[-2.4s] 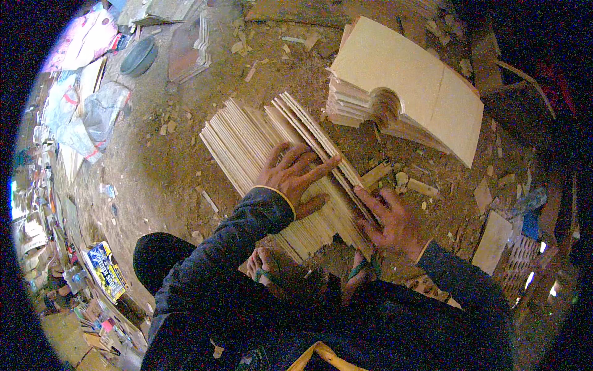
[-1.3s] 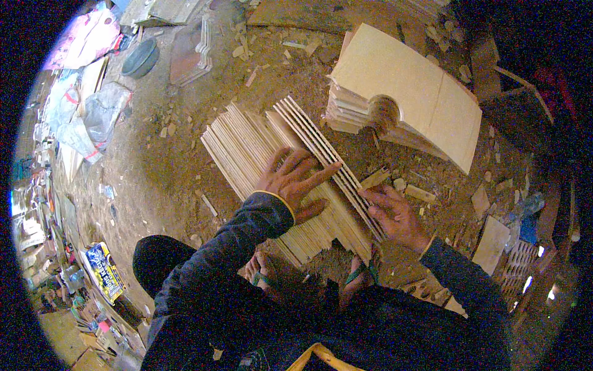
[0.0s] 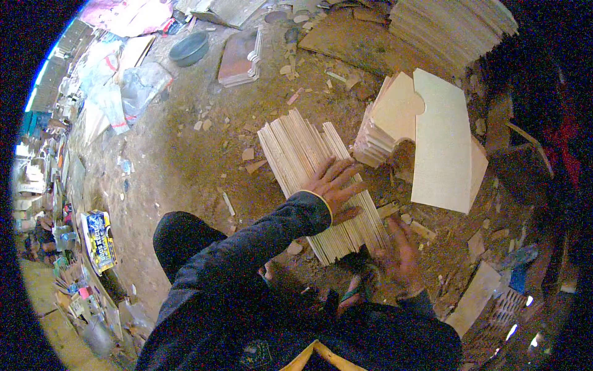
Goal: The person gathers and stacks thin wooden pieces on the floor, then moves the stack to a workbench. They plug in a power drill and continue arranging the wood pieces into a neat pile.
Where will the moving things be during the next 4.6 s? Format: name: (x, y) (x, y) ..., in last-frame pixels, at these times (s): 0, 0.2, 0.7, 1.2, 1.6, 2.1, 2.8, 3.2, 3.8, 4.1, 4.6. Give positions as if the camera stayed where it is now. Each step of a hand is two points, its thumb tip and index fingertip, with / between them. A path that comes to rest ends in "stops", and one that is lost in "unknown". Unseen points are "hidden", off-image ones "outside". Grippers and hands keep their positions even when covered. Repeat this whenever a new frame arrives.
stack of thin notched plywood panels: (320, 181) (326, 189) (319, 195) (312, 200) (307, 196) (312, 174) (95, 227) hidden hidden hidden hidden
left hand: (357, 212)/(364, 182) (334, 194)/(337, 161) (280, 180)/(296, 182) (282, 177)/(296, 179) (284, 171)/(297, 173) (267, 159)/(271, 151) unknown
right hand: (371, 249)/(379, 224) (366, 215)/(363, 195) unknown

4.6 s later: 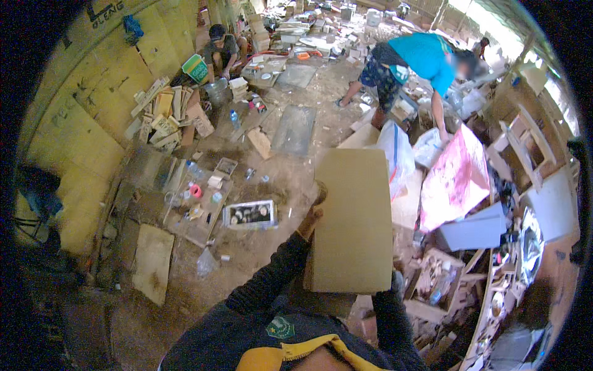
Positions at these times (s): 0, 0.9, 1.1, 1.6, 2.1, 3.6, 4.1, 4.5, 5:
stack of thin notched plywood panels: (350, 224) (306, 80) (305, 67) (320, 47) (320, 42) (304, 65) (307, 62) (318, 47) (323, 47)
left hand: (310, 202)/(327, 200) (282, 80)/(293, 84) (280, 66)/(291, 71) (302, 48)/(312, 53) (304, 44)/(311, 47) (294, 75)/(299, 78) (296, 65)/(301, 70) (307, 49)/(311, 55) (314, 54)/(318, 60)
right hand: (385, 242)/(366, 240) (329, 82)/(319, 89) (322, 70)/(315, 77) (335, 46)/(330, 48) (332, 40)/(328, 45) (305, 63)/(305, 68) (313, 63)/(312, 69) (326, 50)/(324, 56) (327, 45)/(327, 51)

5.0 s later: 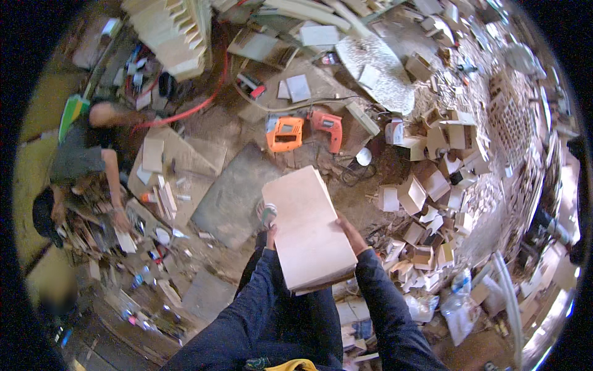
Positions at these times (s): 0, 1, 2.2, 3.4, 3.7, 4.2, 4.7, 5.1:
stack of thin notched plywood panels: (309, 228) (265, 181) (260, 184) stops
red-orange power drill: (328, 125) (328, 125) (328, 125) (328, 125) (328, 122) (334, 122) (373, 132) (409, 139)
orange jigsaw: (284, 133) (284, 133) (284, 133) (284, 133) (284, 133) (281, 128) (276, 127) (299, 132)
black jigsaw cord with plug: hidden hidden hidden (314, 144) (314, 144) (314, 144) (312, 135) (332, 136)
black drill cord with plug: hidden hidden hidden (348, 166) (348, 166) (349, 165) (353, 175) (373, 169)
left hand: (276, 223)/(288, 222) (259, 194)/(256, 188) (248, 185)/(250, 178) (224, 202)/(216, 197) (268, 162)/(256, 149) (278, 126)/(248, 127) (271, 133)/(259, 133) (291, 139)/(277, 132)
right hand: (335, 218)/(328, 212) (297, 167)/(295, 154) (273, 157)/(270, 160) (343, 128)/(349, 119) (329, 127)/(334, 113) (335, 127)/(333, 120) (369, 145)/(366, 137) (402, 148)/(403, 141)

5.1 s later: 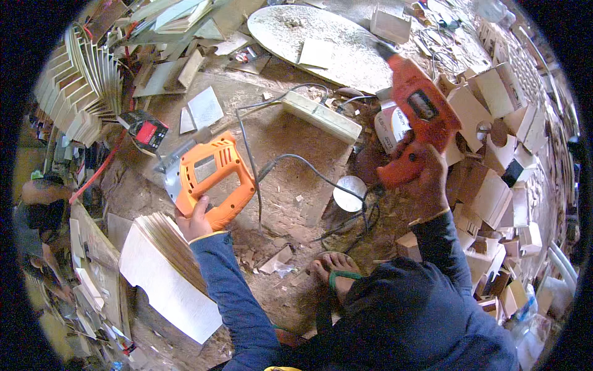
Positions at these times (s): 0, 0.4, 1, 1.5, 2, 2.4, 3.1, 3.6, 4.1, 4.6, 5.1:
red-orange power drill: (422, 109) (510, 130) (570, 163) (516, 125) (463, 127) (430, 134) (449, 136) (511, 131) (434, 142) (354, 196) (333, 206)
orange jigsaw: (209, 181) (145, 153) (171, 85) (207, 101) (219, 89) (214, 98) stops
black jigsaw cord with plug: (258, 172) (227, 155) (264, 152) (250, 148) (247, 154) (238, 171) (296, 205) (256, 122) (232, 178) stops
black drill cord with plug: (369, 215) (391, 184) (456, 191) (407, 239) (393, 246) (385, 233) (382, 240) (388, 238) (382, 234) (334, 236) (427, 220)
left hand: (203, 197)/(185, 191) (145, 189)/(109, 189) (153, 119)/(118, 118) (194, 112)/(196, 113) (206, 90)/(196, 97) (334, 183)/(312, 170) (328, 262)/(331, 257) (263, 157)/(234, 120) (356, 257)/(357, 244) (256, 183)/(240, 178) (287, 166)/(279, 155)
right hand: (415, 147)/(410, 135) (489, 148)/(492, 137) (566, 167)/(578, 158) (501, 167)/(509, 144) (472, 164)/(478, 148) (436, 158)/(442, 143) (451, 170)/(457, 151) (500, 167)/(489, 146) (440, 174)/(432, 163) (389, 219)/(377, 196) (365, 227)/(341, 213)

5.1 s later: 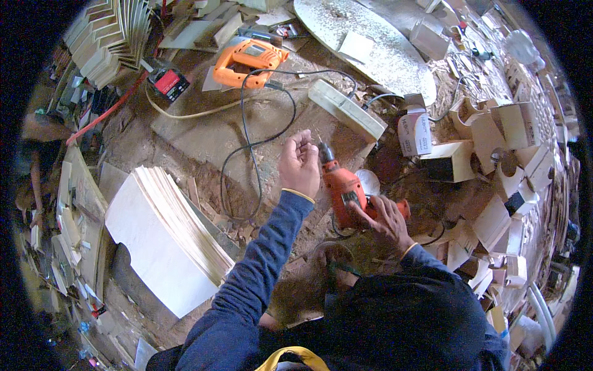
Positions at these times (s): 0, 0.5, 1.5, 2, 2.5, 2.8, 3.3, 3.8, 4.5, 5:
red-orange power drill: (347, 195) (364, 210) stops
white power strip: (347, 110) (347, 110) (330, 122) (317, 114) (322, 112) (321, 113) (321, 113) (325, 114) (323, 119) (322, 119)
black jigsaw cord with plug: (250, 147) (250, 147) (253, 133) (260, 128) (267, 138) stops
black drill cord with plug: (434, 227) (425, 231) (425, 231) hidden hidden hidden hidden (396, 145) (376, 140) (372, 142)
left hand: (311, 146)/(305, 132) (309, 118)/(298, 107) (308, 76)/(316, 86) (303, 67)/(309, 81) (313, 72)/(295, 89) (320, 105)/(296, 97) (366, 218)/(369, 203) (325, 104)/(290, 95) (319, 117)/(309, 100) (318, 117)/(304, 101)
right hand: (371, 224)/(352, 204) (374, 116)/(365, 104) (339, 103)/(344, 97) (365, 40)/(356, 29) (387, 159)/(386, 157) (371, 197)/(369, 190) (382, 151)/(384, 141) (395, 141)/(397, 131) (341, 100)/(335, 98) (335, 108)/(331, 106)

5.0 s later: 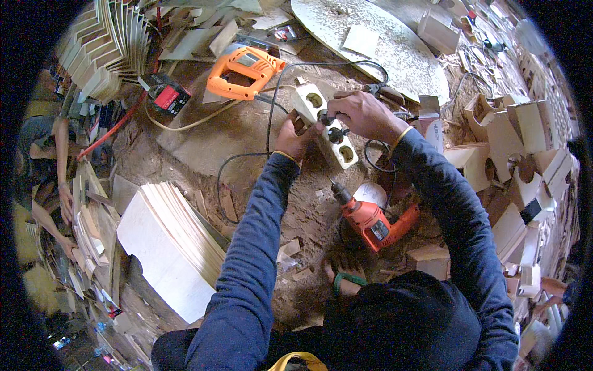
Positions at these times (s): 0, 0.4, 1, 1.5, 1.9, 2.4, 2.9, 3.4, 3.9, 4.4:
stack of thin notched plywood panels: (169, 249) (169, 249) (169, 249) (169, 249) (169, 249) (176, 254) (182, 242) stops
white power strip: (327, 125) (325, 127) (329, 128) (371, 94) (349, 76) stops
black jigsaw cord with plug: (269, 148) (269, 148) (269, 148) (269, 148) (269, 148) (269, 148) (240, 202) (270, 27) (216, 34) (209, 66)
black drill cord with plug: (375, 154) (377, 154) (377, 149) (421, 124) (399, 136) hidden hidden hidden hidden hidden
left hand: (321, 125)/(307, 107) (321, 125)/(308, 109) (326, 126)/(312, 119) (335, 122)/(330, 113) (214, 121)/(210, 98) (147, 250)/(129, 248) (167, 273)/(171, 272) (168, 276)/(172, 272) (170, 274)/(168, 275) (169, 273)/(166, 275)
right hand: (338, 115)/(333, 113) (333, 113)/(333, 109) (333, 116)/(342, 110) (377, 82)/(373, 75) (363, 65)/(350, 49) (251, 229)/(241, 211) (248, 176)/(217, 163) (251, 31)/(259, 18) (237, 63)/(246, 15) (209, 125)/(211, 102)

